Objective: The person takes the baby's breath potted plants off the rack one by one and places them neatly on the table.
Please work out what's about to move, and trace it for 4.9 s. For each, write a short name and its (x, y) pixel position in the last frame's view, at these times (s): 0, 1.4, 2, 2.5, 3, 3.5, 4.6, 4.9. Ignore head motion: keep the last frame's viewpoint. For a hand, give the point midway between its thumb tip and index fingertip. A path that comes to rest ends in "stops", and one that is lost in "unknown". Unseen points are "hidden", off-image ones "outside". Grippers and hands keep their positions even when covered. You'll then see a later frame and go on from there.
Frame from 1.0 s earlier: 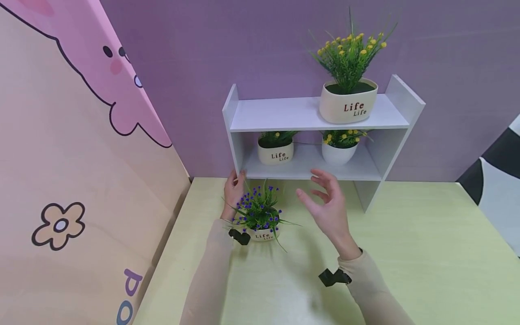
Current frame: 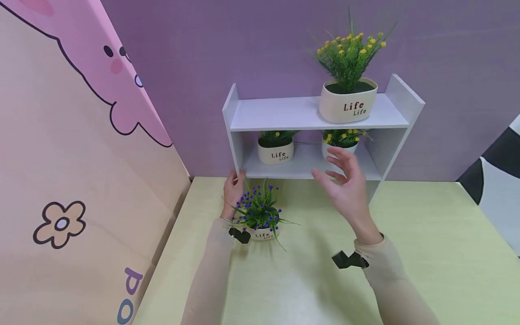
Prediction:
right hand: (330, 161) (367, 121) (372, 111) (373, 104) (369, 97) (366, 93) (362, 93) (360, 94)

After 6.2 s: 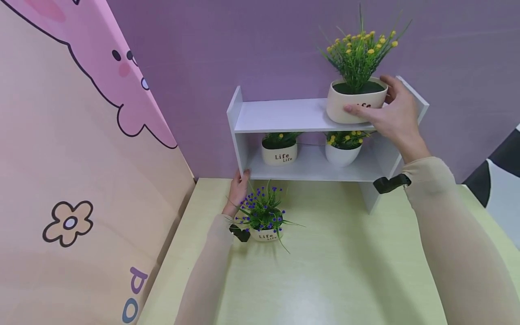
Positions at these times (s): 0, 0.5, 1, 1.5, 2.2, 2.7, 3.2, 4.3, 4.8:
yellow-flowered plant in cream oval Life pot: (357, 87) (357, 87) (358, 89) (356, 93) (354, 99) (355, 102) (354, 104) (353, 112) (350, 122)
right hand: (370, 92) (367, 94) (365, 98) (366, 101) (366, 106) (366, 109) (367, 110) (367, 120) (363, 129)

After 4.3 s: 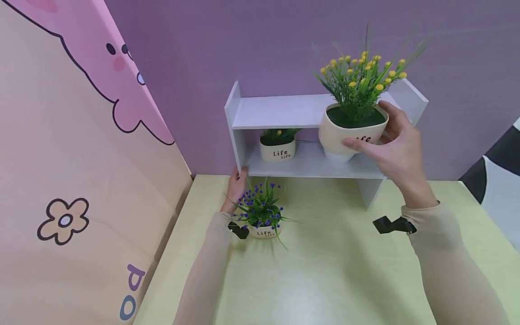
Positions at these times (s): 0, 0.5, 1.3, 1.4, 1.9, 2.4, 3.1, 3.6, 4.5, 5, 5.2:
yellow-flowered plant in cream oval Life pot: (354, 115) (351, 125) (343, 139) (342, 139) (338, 149) (334, 159) (327, 174) (324, 183) (320, 200) (315, 206) (313, 209)
right hand: (368, 123) (363, 132) (357, 144) (356, 145) (352, 154) (348, 163) (341, 177) (338, 187) (333, 202) (328, 209) (326, 211)

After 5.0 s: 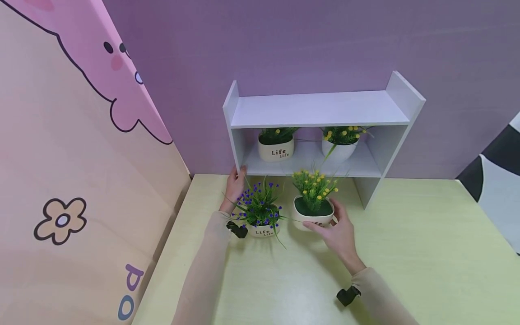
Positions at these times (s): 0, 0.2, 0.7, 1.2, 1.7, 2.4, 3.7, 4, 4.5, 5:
yellow-flowered plant in cream oval Life pot: (313, 206) (311, 208) (308, 213) (306, 215) stops
right hand: (325, 208) (324, 211) (321, 216) (319, 218) (317, 218) (318, 217) (333, 193) (332, 187) (328, 176) (320, 165)

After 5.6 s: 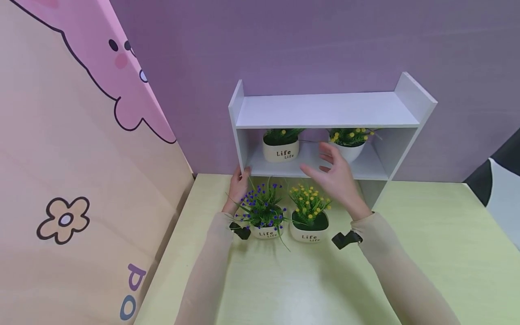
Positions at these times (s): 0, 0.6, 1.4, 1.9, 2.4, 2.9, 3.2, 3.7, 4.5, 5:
right hand: (319, 154) (310, 150) (302, 146) (300, 142) (299, 142) (297, 142) (296, 142) (296, 142) (297, 144) (298, 148)

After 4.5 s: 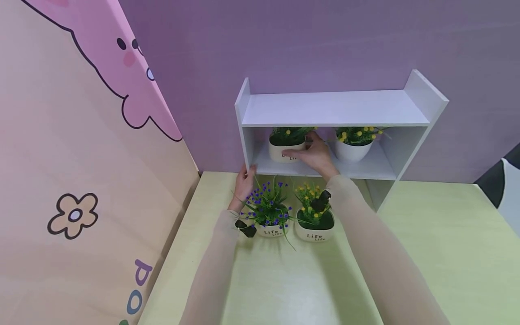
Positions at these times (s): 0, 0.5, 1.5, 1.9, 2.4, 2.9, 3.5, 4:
yellow-flowered plant in cream oval Life pot: (288, 141) (289, 144) (294, 149) (295, 152) (297, 156) (304, 160) (315, 162) (327, 162)
right hand: (303, 142) (304, 146) (306, 153) (309, 155) (314, 158) (321, 162) (330, 166) (339, 166)

